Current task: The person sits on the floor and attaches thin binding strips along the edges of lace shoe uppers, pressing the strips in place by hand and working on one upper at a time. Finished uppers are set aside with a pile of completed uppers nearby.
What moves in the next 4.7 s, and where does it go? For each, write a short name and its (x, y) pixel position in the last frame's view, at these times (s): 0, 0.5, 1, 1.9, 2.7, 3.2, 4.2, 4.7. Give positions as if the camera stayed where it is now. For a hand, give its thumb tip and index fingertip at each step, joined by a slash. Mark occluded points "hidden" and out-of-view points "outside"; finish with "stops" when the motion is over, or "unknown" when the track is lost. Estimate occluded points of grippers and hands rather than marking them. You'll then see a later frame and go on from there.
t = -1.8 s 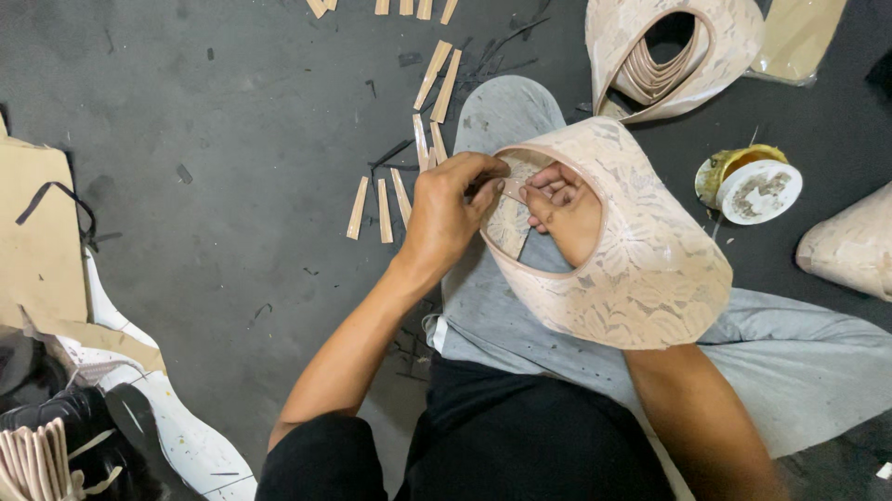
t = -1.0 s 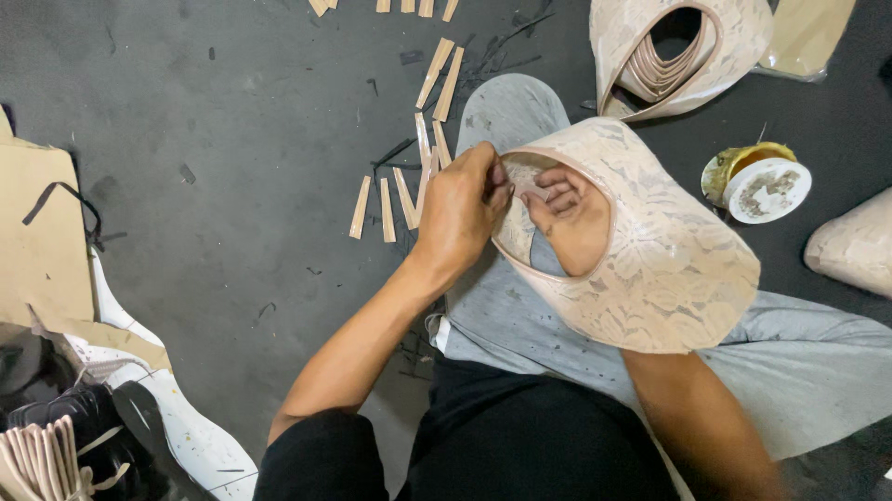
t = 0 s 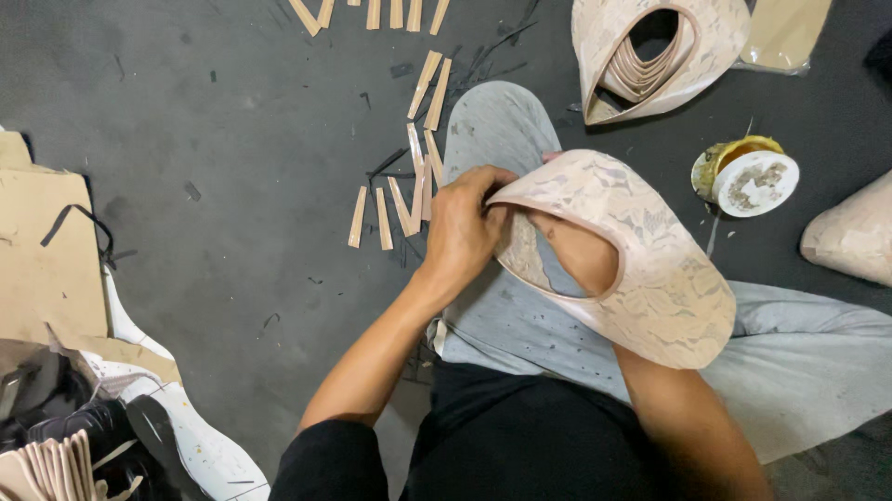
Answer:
beige lace shoe upper: (641, 257) (578, 274) (599, 191) (613, 229) (617, 237) (612, 235) outside outside
left hand: (505, 202)/(511, 179) (548, 227)/(588, 240) (618, 260)/(641, 229) (632, 256)/(630, 264) (641, 257)/(658, 255) (643, 296)/(650, 281) (543, 162)/(547, 120) (497, 168)/(487, 129)
right hand: (528, 208)/(537, 181) (669, 253)/(682, 245) (700, 279)/(684, 256) (684, 286)/(669, 261) (697, 280)/(679, 264) (686, 307)/(683, 296) outside outside

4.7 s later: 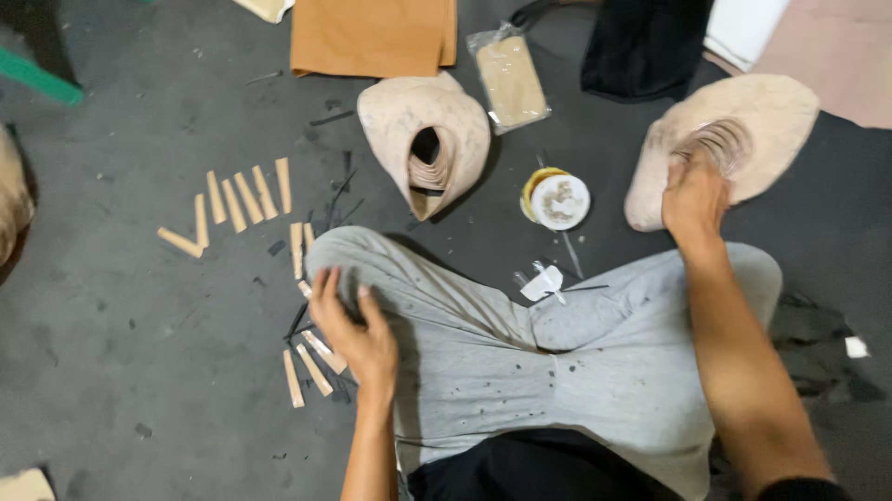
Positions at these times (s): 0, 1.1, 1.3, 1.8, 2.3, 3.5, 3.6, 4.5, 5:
beige lace shoe upper: (725, 139) (688, 157) stops
beige lace shoe upper: (424, 135) (425, 220) (398, 285) (392, 297) (398, 280) (456, 279) (455, 278) (413, 292) (411, 295)
thin tan binding strip: (293, 379) (293, 379) (278, 359) (280, 368) (410, 357) (568, 232) (566, 228) (512, 260) (505, 280)
left hand: (365, 289)/(340, 267) (319, 305)/(311, 288) (279, 352)/(269, 341) (281, 366)/(266, 368) (371, 364)/(370, 349) (475, 286)/(467, 266) (474, 288)/(466, 268) (442, 295)/(416, 278) (445, 302)/(417, 286)
right hand: (667, 151)/(683, 129) (444, 336)/(436, 321) (420, 369)/(414, 338) (409, 380)/(404, 365) (403, 346)/(385, 334) (534, 257)/(535, 225) (534, 256)/(533, 225) (491, 276)/(471, 269) (464, 299)/(466, 299)

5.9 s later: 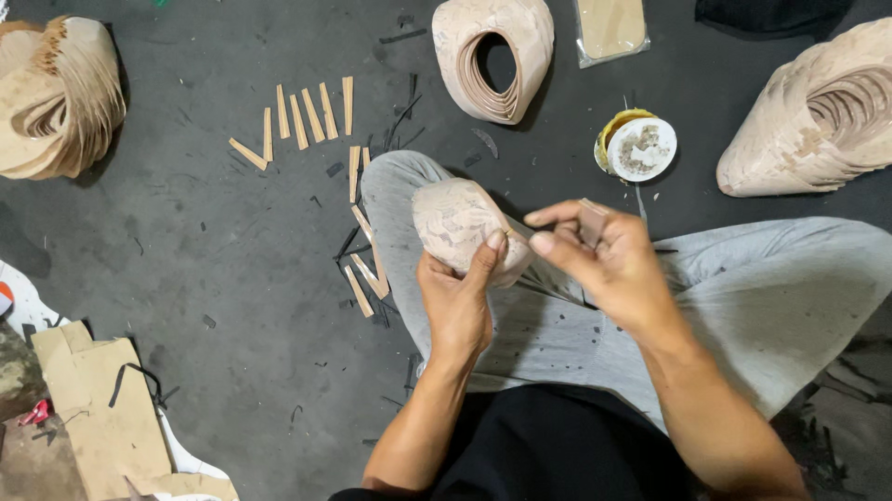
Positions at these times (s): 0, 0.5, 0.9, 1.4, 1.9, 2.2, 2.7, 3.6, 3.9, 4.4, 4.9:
beige lace shoe upper: (467, 230) (466, 242) (475, 239) (485, 239) (490, 238) (489, 239) (489, 240) (486, 244) (482, 244) (504, 234) (497, 220)
thin tan binding strip: (590, 225) (579, 233) (594, 217) (633, 214) (624, 202) (616, 206) (611, 210) (606, 218) (602, 237) (589, 226) (546, 179)
left hand: (497, 240)/(481, 222) (490, 260)/(494, 227) (494, 256)/(488, 232) (506, 255)/(502, 230) (518, 254)/(508, 232) (519, 255)/(511, 234) (518, 255)/(510, 234) (530, 259)/(510, 239) (525, 262)/(511, 248) (540, 280)/(531, 246) (506, 223)/(508, 208)
right hand: (538, 244)/(532, 227) (524, 251)/(530, 253) (544, 225)/(530, 219) (613, 225)/(603, 209) (580, 228)/(586, 200) (568, 233)/(578, 205) (564, 235)/(568, 209) (557, 243)/(563, 217) (564, 248)/(565, 225) (567, 257)/(562, 244) (593, 211)/(573, 192)

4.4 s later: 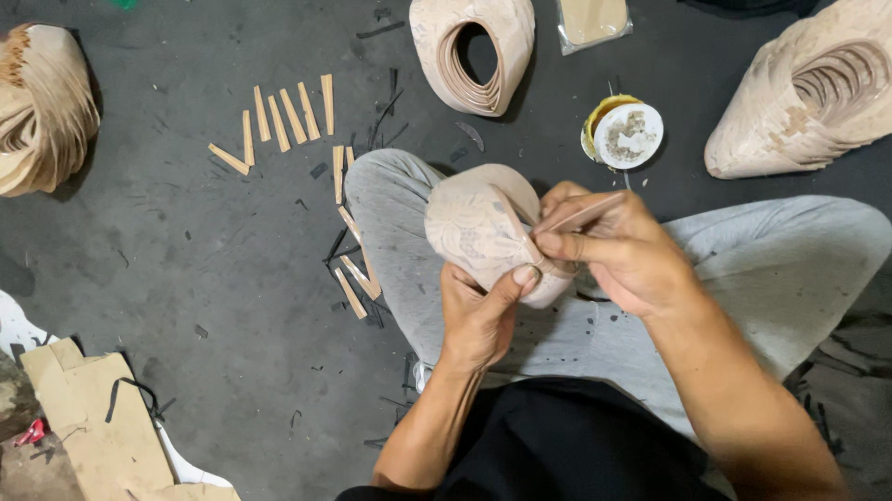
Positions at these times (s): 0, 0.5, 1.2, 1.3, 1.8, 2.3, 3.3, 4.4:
beige lace shoe upper: (489, 230) (482, 214) (486, 232) (487, 238) (487, 225) (677, 99) (669, 193) (579, 350)
thin tan binding strip: (574, 217) (530, 171) (552, 189) (564, 195) (556, 191) (539, 226) stops
left hand: (528, 274)/(518, 240) (491, 218)/(493, 202) (514, 249)/(498, 218) (516, 249)/(500, 221) (510, 251)/(495, 220) (492, 244)/(494, 201) (494, 234)/(493, 213) (495, 244)/(497, 236)
right hand: (553, 249)/(548, 237) (578, 202)/(558, 183) (557, 227)/(540, 218) (552, 228)/(540, 216) (582, 204)/(567, 169) (681, 161)/(703, 116) (836, 191)/(740, 90) (584, 235)/(558, 196)

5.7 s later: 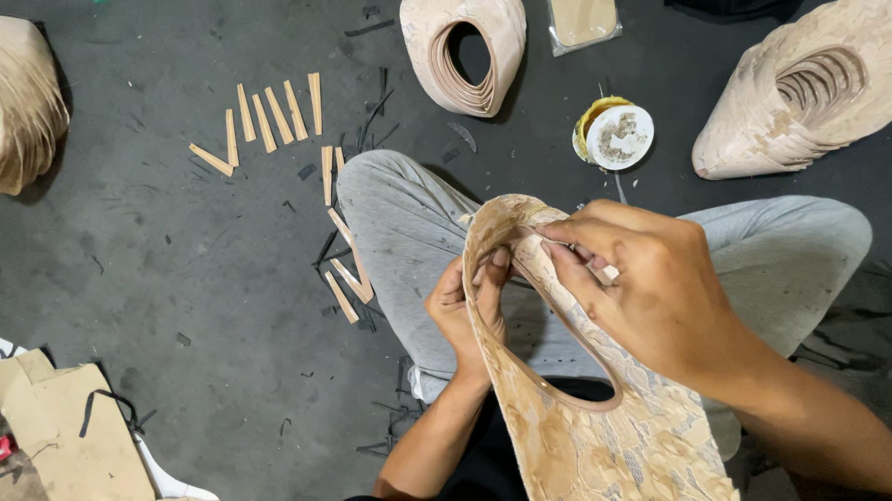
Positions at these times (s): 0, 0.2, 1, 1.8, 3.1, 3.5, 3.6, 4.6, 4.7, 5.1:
beige lace shoe upper: (592, 362) (593, 363) (609, 386) (613, 383) (574, 378) (583, 374) (581, 376) (463, 236) (462, 244) (473, 295)
thin tan binding strip: (527, 234) (525, 233) (542, 270) (549, 257) (549, 260) (550, 253) (547, 259) (405, 261) (409, 266) (414, 272)
left hand: (500, 256)/(496, 243) (503, 255)/(496, 250) (528, 272)/(538, 255) (530, 283)/(534, 254) (538, 269)/(543, 262) (542, 276)/(540, 260) (533, 274)/(532, 262) (407, 272)/(395, 256) (410, 272)/(399, 258) (423, 287)/(407, 276)
right hand: (554, 255)/(540, 226) (550, 251)/(536, 222) (574, 306)/(573, 277) (579, 275)/(575, 255) (568, 284)/(572, 265) (574, 269)/(575, 245) (573, 278)/(572, 257) (400, 258)/(396, 221) (409, 264)/(409, 225) (441, 263)/(431, 247)

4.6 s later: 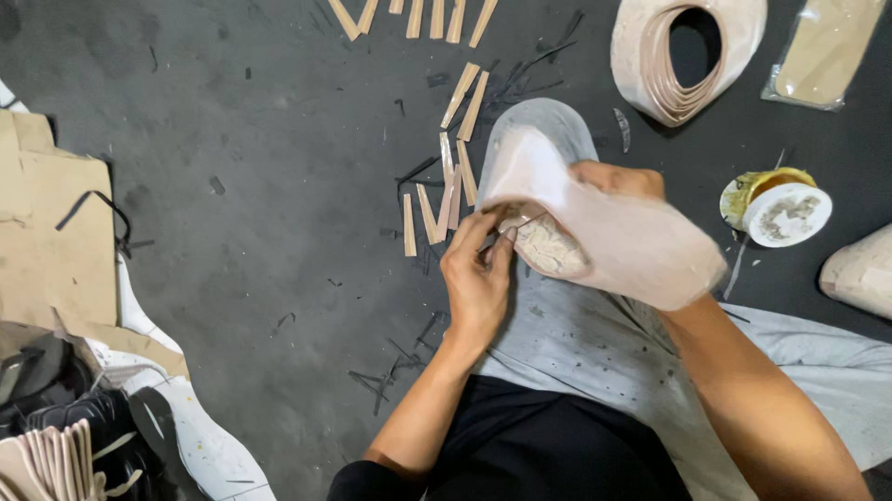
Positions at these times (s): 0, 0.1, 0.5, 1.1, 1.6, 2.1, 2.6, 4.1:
beige lace shoe upper: (599, 230) (595, 238) (573, 290) (563, 343) (567, 344) (571, 346) (586, 354) (700, 232)
thin tan binding strip: (513, 221) (513, 228) (517, 238) (523, 252) (523, 247) (530, 244) hidden hidden
left hand: (509, 234)/(505, 212) (512, 235)/(508, 215) (512, 255)/(502, 236) (512, 271)/(496, 250) (505, 274)/(490, 254) (505, 271)/(490, 258) (532, 274)/(526, 240) (632, 264)/(656, 250)
right hand: (530, 221)/(544, 181) (539, 233)/(555, 192) (561, 245)/(559, 224) (545, 266)/(553, 256) (547, 251)/(551, 244) (538, 245)/(558, 220) (548, 256)/(543, 230) (780, 308)/(727, 276)

